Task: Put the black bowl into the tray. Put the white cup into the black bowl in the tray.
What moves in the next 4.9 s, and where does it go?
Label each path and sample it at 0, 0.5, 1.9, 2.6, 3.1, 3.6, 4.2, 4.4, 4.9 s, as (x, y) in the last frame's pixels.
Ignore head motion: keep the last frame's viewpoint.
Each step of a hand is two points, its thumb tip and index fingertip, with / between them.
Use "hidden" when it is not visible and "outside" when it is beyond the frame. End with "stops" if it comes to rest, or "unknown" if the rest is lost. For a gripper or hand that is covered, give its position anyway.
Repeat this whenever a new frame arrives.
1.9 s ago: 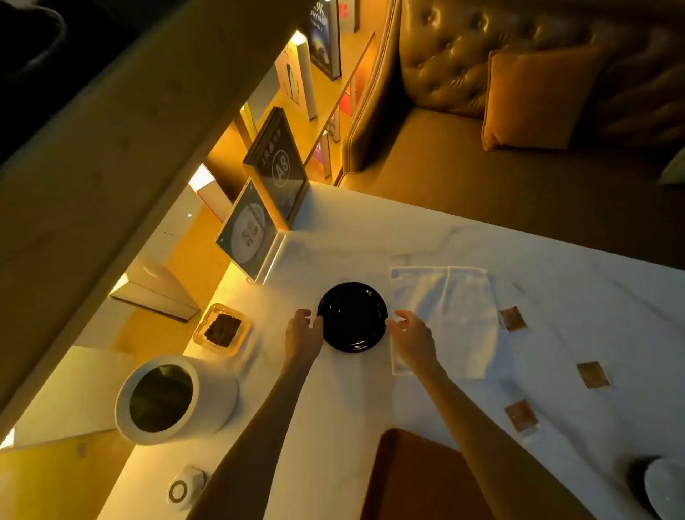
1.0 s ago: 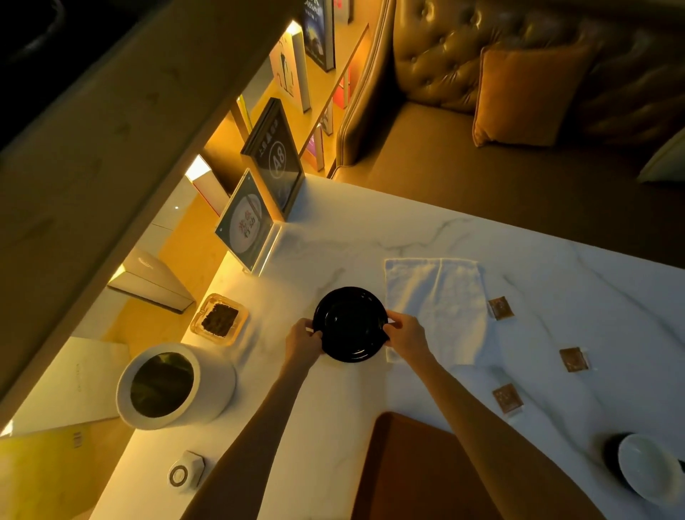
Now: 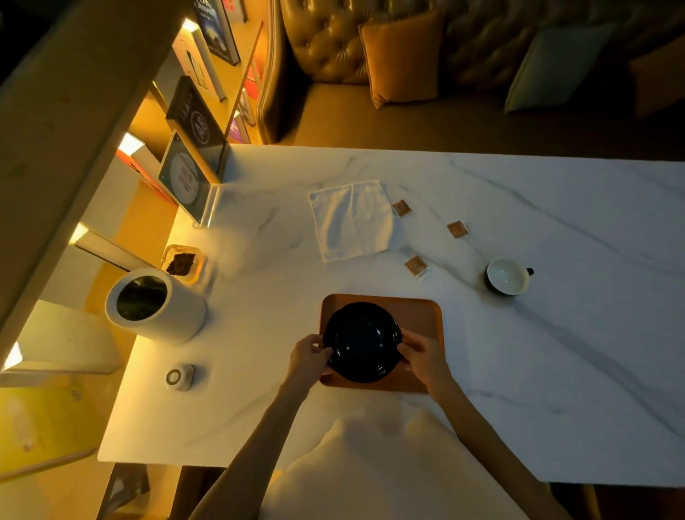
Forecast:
left hand: (329, 349)/(326, 340) (334, 355)/(338, 352) (334, 346)/(330, 337) (330, 348)/(322, 337) (360, 342)/(351, 321) (439, 368)/(435, 340) (492, 291)/(468, 277) (501, 281)/(478, 273) (500, 270)/(488, 266)
right hand: (400, 348)/(396, 329) (396, 357)/(394, 342) (387, 350)/(384, 334) (383, 346)/(385, 334) (417, 355)/(427, 335) (492, 401)/(516, 371) (568, 306)/(582, 285) (548, 283)/(556, 265) (531, 273)/(531, 265)

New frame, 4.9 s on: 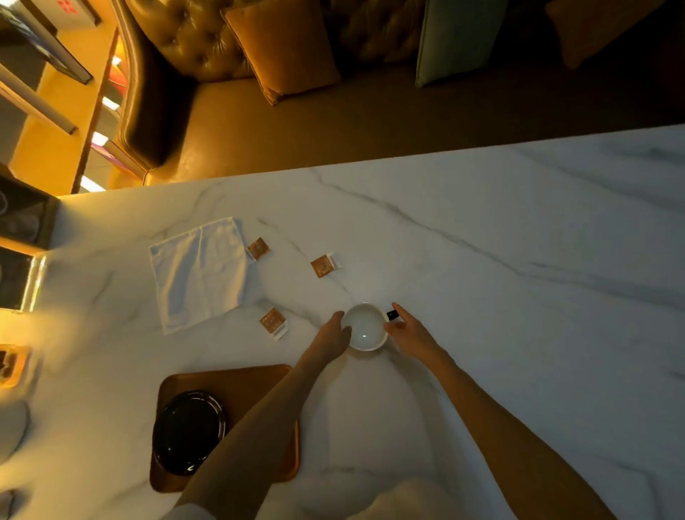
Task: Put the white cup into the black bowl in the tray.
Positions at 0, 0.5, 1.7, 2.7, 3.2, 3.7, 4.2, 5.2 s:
white cup with black exterior: (365, 327) (346, 357) outside (175, 447) (178, 441) (178, 440) (175, 439) (171, 441)
left hand: (348, 325)/(343, 316) (334, 370)/(324, 349) outside/(145, 518) (159, 465)/(166, 437) (164, 455)/(169, 432) (163, 457)/(168, 435) (162, 447)/(168, 431) (162, 456)/(166, 435)
right hand: (385, 323)/(395, 305) (368, 354)/(371, 321) outside/(173, 504) (190, 451)/(198, 424) (192, 441)/(203, 417) stops

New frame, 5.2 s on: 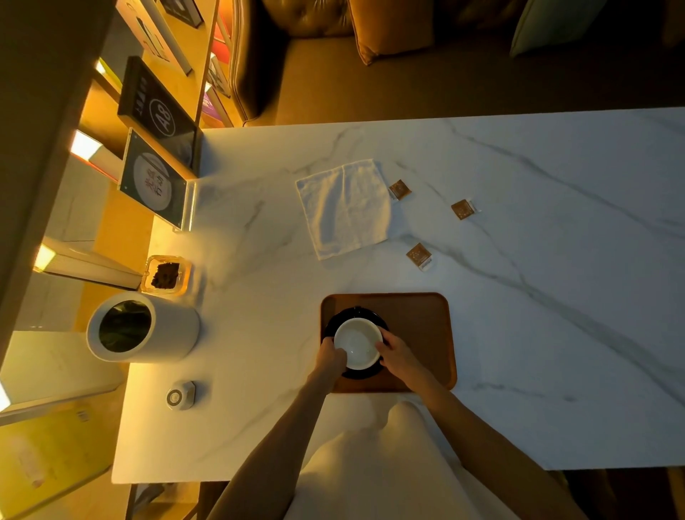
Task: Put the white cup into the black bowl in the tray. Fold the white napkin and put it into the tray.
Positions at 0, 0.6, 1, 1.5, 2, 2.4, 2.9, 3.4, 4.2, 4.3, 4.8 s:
white cloth napkin: (344, 208) (344, 208) (344, 208) (344, 208) (346, 207) (347, 206) (327, 213) (309, 162) (388, 14) (389, 50) (415, 147)
left hand: (345, 357)/(339, 342) (345, 356)/(338, 341) (336, 319)/(326, 308) (316, 238)/(307, 236) (321, 244)/(309, 246) (328, 246)/(325, 245) (307, 187)/(321, 169) outside unknown
right hand: (377, 342)/(373, 328) (377, 342)/(377, 329) (390, 320)/(402, 293) (376, 233)/(386, 219) (389, 224)/(392, 217) (385, 233)/(382, 217) (316, 187)/(314, 169) (262, 132)/(261, 113) unknown

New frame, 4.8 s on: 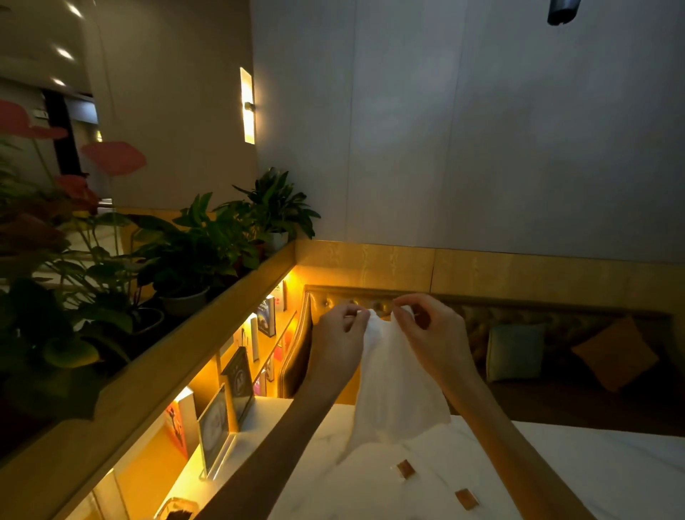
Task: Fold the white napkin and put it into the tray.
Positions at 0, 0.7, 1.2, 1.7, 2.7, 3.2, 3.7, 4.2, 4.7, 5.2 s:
white cloth napkin: (394, 384) (368, 414) (370, 375) (352, 361) (370, 351) (394, 351) (435, 335) (415, 317) (408, 338) (385, 378)
left hand: (363, 308)/(364, 302) (365, 324)/(371, 303) (366, 300)/(366, 283) (334, 296)/(338, 283) (378, 292)/(367, 279) (372, 353)/(380, 342) (382, 369)/(390, 356) (347, 320)/(356, 317) (334, 305)/(334, 309) (377, 343)/(377, 351)
right hand: (399, 307)/(395, 299) (369, 326)/(370, 311) (383, 304)/(379, 292) (395, 304)/(391, 296) (374, 294)/(365, 283) (398, 258)/(397, 256) (447, 249)/(448, 246) (467, 255)/(468, 254) (477, 298)/(476, 298) (391, 342)/(394, 344)

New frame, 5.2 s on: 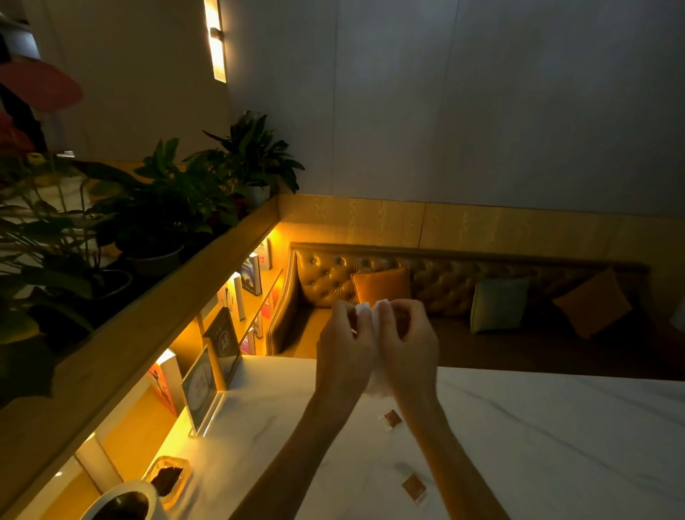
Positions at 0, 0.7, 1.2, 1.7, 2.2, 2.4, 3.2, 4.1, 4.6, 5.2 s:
white cloth napkin: (375, 343) (369, 329) (364, 350) (356, 367) (373, 363) (385, 375) (397, 359) (395, 397) (400, 413) (438, 470)
left hand: (367, 306)/(366, 316) (374, 314)/(369, 306) (346, 320)/(348, 309) (331, 334)/(332, 332) (344, 324)/(344, 328) (353, 371)/(354, 356) (347, 334)/(358, 331) (352, 358)/(375, 384) (382, 403)/(379, 402) (393, 455)/(405, 455)
right hand: (382, 305)/(386, 306) (383, 312)/(375, 305) (392, 327)/(371, 332) (389, 335)/(381, 338) (405, 340)/(391, 342) (416, 358)/(402, 354) (440, 343)/(435, 339) (436, 367)/(424, 365) (432, 414)/(420, 395) (481, 472)/(471, 461)

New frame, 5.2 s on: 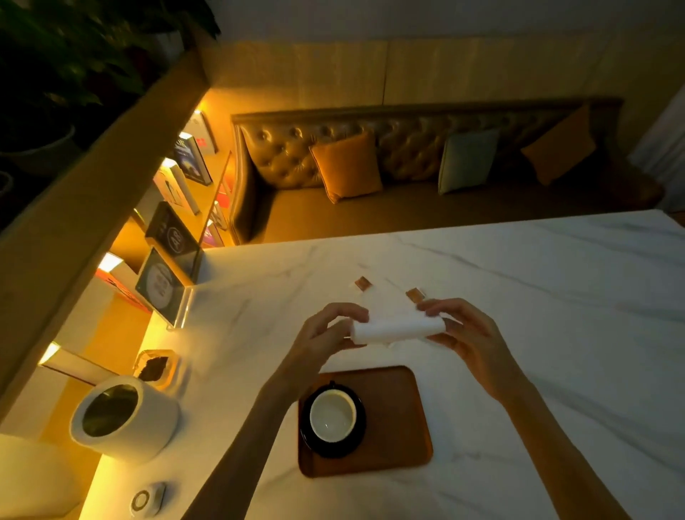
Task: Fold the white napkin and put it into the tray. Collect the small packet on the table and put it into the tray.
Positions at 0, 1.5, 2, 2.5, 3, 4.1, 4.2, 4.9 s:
white cloth napkin: (397, 328) (403, 437) (402, 442) (402, 443) (402, 443) (398, 432) (399, 434) (412, 426)
left hand: (352, 323)/(365, 320) (385, 430)/(383, 425) (389, 456)/(386, 434) (382, 459)/(384, 430) (378, 480)/(381, 444) (394, 462)/(380, 425) (394, 467)/(380, 426) (400, 436)/(395, 422)
right hand: (439, 323)/(429, 316) (419, 424)/(418, 421) (418, 466)/(414, 437) (418, 426)/(419, 424) (419, 445)/(420, 434) (413, 471)/(412, 433) (413, 471)/(412, 433) (426, 412)/(424, 409)

